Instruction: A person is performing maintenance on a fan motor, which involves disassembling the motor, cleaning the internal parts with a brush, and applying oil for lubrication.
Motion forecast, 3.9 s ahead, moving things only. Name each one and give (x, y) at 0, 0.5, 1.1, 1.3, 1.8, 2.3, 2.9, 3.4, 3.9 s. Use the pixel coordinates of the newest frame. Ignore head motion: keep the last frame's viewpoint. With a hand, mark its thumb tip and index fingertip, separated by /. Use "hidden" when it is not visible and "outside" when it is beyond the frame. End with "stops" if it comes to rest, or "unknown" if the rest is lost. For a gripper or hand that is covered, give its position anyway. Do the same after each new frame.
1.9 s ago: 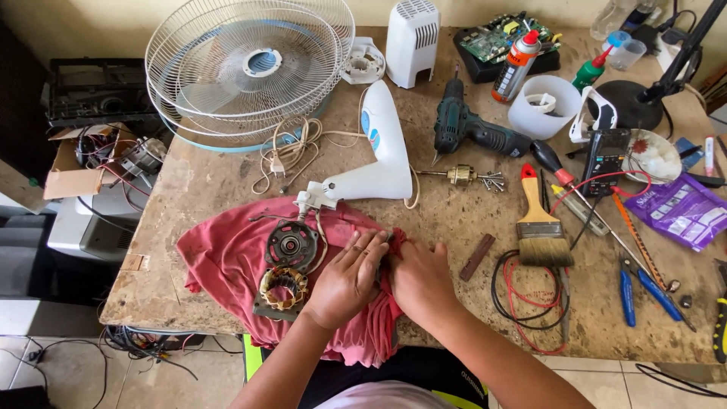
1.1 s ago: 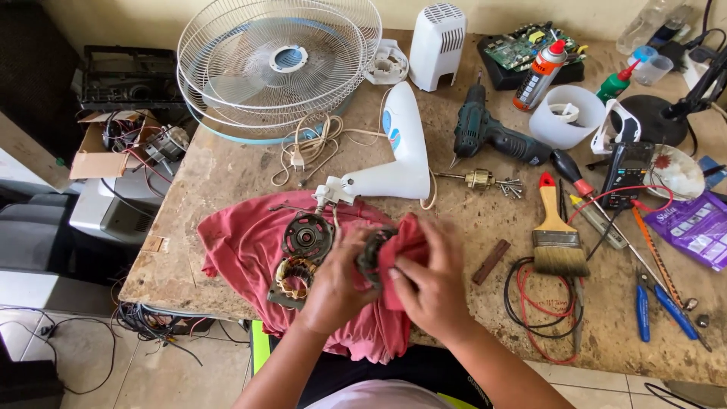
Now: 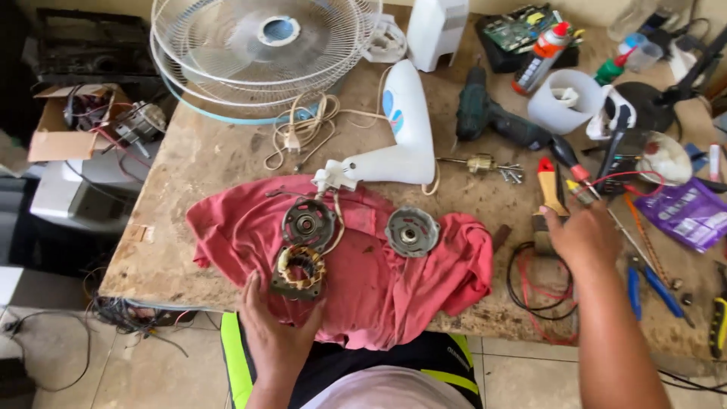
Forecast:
motor stator with copper coils: (299, 272) (301, 270) (295, 265) (294, 264) (293, 264) (294, 261) (316, 209) (309, 213) (290, 242)
paintbrush with red-tipped handle: (551, 207) (521, 197) (343, 199) (319, 186) (318, 208) (300, 199) (395, 192) (392, 188) (207, 250)
left hand: (321, 304)/(255, 277) (321, 292)/(269, 269) (313, 290)/(266, 259) (314, 290)/(268, 258) (315, 286)/(267, 258) (314, 282)/(269, 253) (335, 230)/(290, 192) (339, 240)/(271, 194) (322, 242)/(240, 232)
right hand: (544, 207)/(568, 199) (521, 164)/(520, 158) (324, 218)/(334, 204) (311, 204)/(319, 190) (312, 218)/(331, 210) (305, 212)/(313, 193) (387, 201)/(396, 184) (385, 195)/(391, 180) (222, 242)/(218, 227)

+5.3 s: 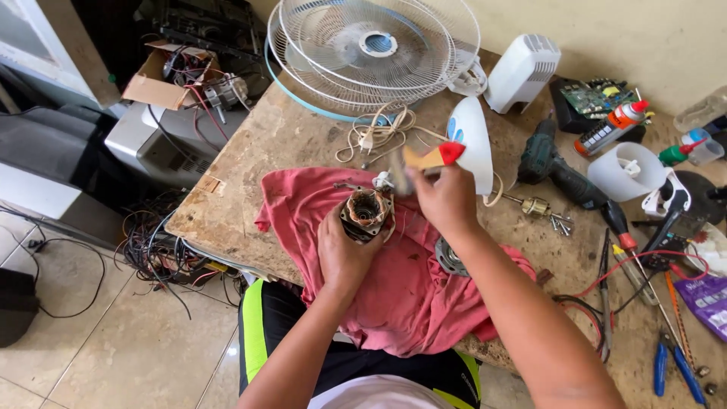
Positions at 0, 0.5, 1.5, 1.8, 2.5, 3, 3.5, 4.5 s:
red cloth: (392, 273) (392, 273) (392, 273) (376, 270) (370, 264) (382, 268) (362, 252) (367, 254)
motor stator with copper coils: (366, 214) (374, 221) (364, 213) (365, 213) (365, 211) (370, 218) (385, 212) (386, 221)
paintbrush with red-tipped handle: (423, 162) (417, 175) (576, 274) stops
left hand: (385, 238)/(342, 206) (377, 244)/(351, 214) (379, 236)/(340, 210) (382, 242)/(340, 208) (372, 241)/(342, 211) (378, 244)/(346, 213) (378, 240)/(375, 220) (379, 238)/(373, 219)
right hand: (412, 170)/(424, 159) (402, 188)/(411, 174) (521, 266)/(531, 270) (425, 251)/(425, 242) (388, 236)/(375, 232) (504, 239)/(502, 252) (378, 266)/(387, 235) (390, 258)/(389, 243)

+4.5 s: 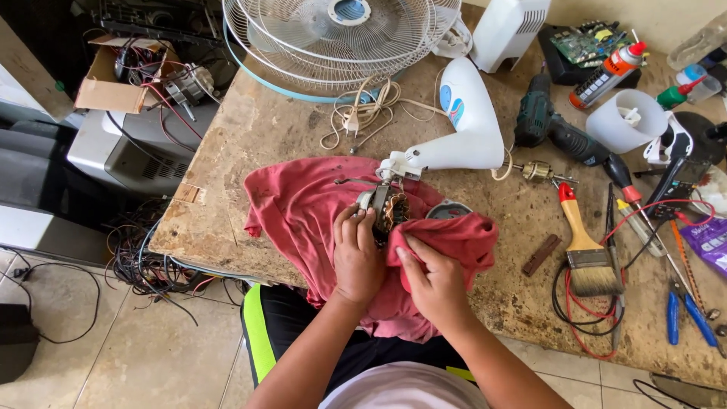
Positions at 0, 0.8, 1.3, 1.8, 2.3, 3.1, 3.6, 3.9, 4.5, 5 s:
red cloth: (369, 244) (364, 250) (375, 259) (372, 255) (399, 257) (394, 261) (394, 261) (394, 261) (394, 261) (394, 253)
motor stator with copper coils: (386, 210) (379, 213) (376, 211) (370, 207) (385, 200) (351, 236) (337, 241) (336, 245) (338, 233) (340, 249)
left hand: (381, 228)/(372, 210) (382, 246)/(355, 214) (381, 245)/(350, 213) (381, 240)/(341, 212) (401, 214)/(351, 163) (361, 258)/(310, 217) (345, 278)/(316, 223) (341, 284)/(318, 231) (324, 247)/(321, 209) (344, 211)/(343, 209)
right hand: (396, 250)/(393, 234) (444, 223)/(441, 214) (416, 204)/(404, 203) (406, 234)/(394, 227) (549, 254)/(561, 227) (484, 256)/(488, 225) (378, 236)/(384, 188) (381, 242)/(386, 195) (490, 228)/(501, 208) (512, 242)/(511, 232)

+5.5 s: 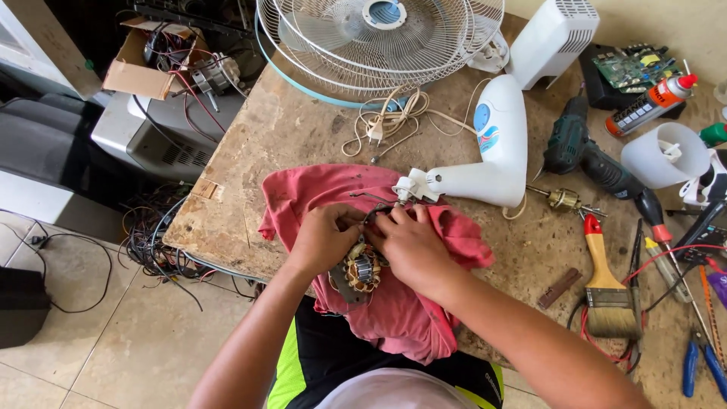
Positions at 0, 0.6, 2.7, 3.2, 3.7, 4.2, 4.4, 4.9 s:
red cloth: (381, 261) (380, 262) (399, 257) stops
dark motor housing with bearing: (378, 220) (388, 222) (401, 232) (401, 232) (401, 232) (399, 235) stops
green oil bottle with red nozzle: (714, 134) (714, 134) outside outside (615, 188) (455, 270) (450, 273) (435, 260)
right hand: (385, 248)/(375, 241) (398, 251)/(382, 237) (717, 134)/outside (718, 128)/outside unknown

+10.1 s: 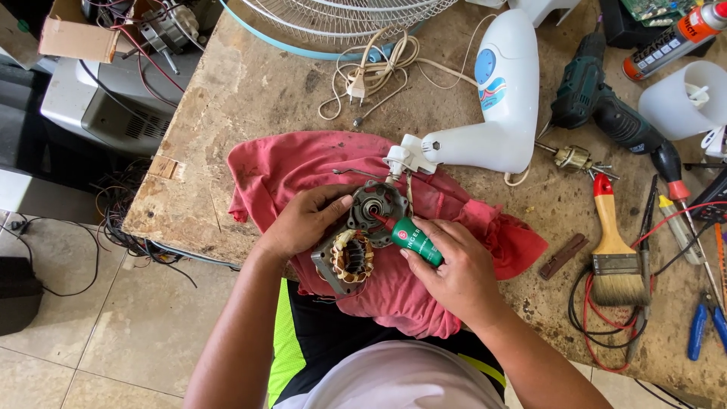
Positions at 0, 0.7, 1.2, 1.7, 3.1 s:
dark motor housing with bearing: (377, 210) (376, 210) (376, 211) (377, 210) (390, 222)
green oil bottle with red nozzle: (416, 241) (420, 243) (424, 241) (422, 238) (578, 225)
left hand: (356, 204)/(365, 193) (353, 204)/(362, 192) (354, 203)/(363, 191) (356, 204)/(363, 191) (464, 279)/(463, 269)
right hand: (408, 250)/(414, 222) (411, 252)/(417, 223) (416, 250)/(423, 223) (415, 247)/(421, 220) (559, 267)/(600, 251)

